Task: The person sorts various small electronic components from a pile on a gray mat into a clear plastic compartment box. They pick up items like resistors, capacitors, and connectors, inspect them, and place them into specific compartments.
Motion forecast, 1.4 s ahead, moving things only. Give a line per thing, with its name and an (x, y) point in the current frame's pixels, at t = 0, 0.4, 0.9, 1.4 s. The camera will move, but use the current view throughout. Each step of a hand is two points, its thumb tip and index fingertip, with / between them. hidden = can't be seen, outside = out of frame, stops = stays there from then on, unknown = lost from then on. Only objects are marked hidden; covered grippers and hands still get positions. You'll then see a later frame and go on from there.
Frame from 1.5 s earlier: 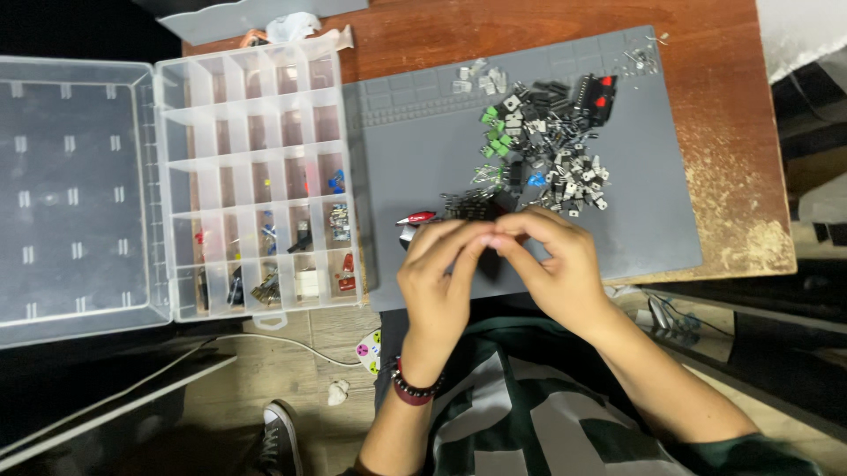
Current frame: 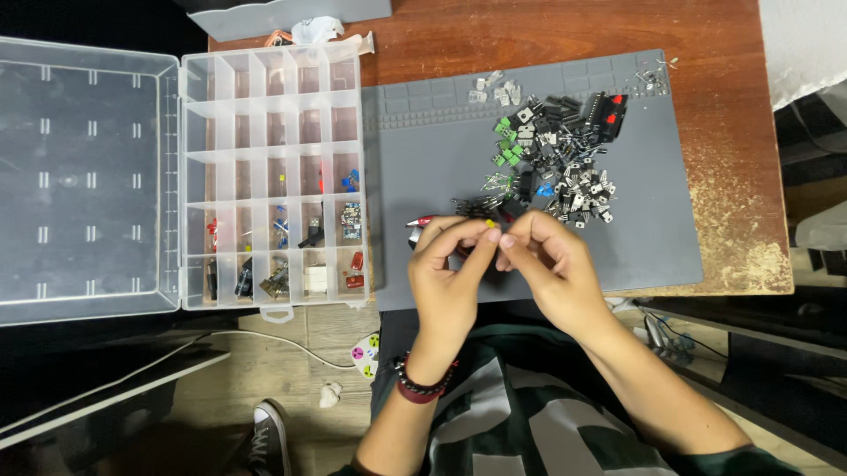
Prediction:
small yellow electronic component: (491, 225) (472, 220) (267, 168) hidden
left hand: (498, 233)/(493, 222) (479, 229)/(484, 225) (262, 181)/(263, 178) (322, 178)/(317, 159)
right hand: (502, 236)/(501, 254) (502, 235)/(496, 244) (607, 177)/(609, 187) (608, 190)/(607, 202)

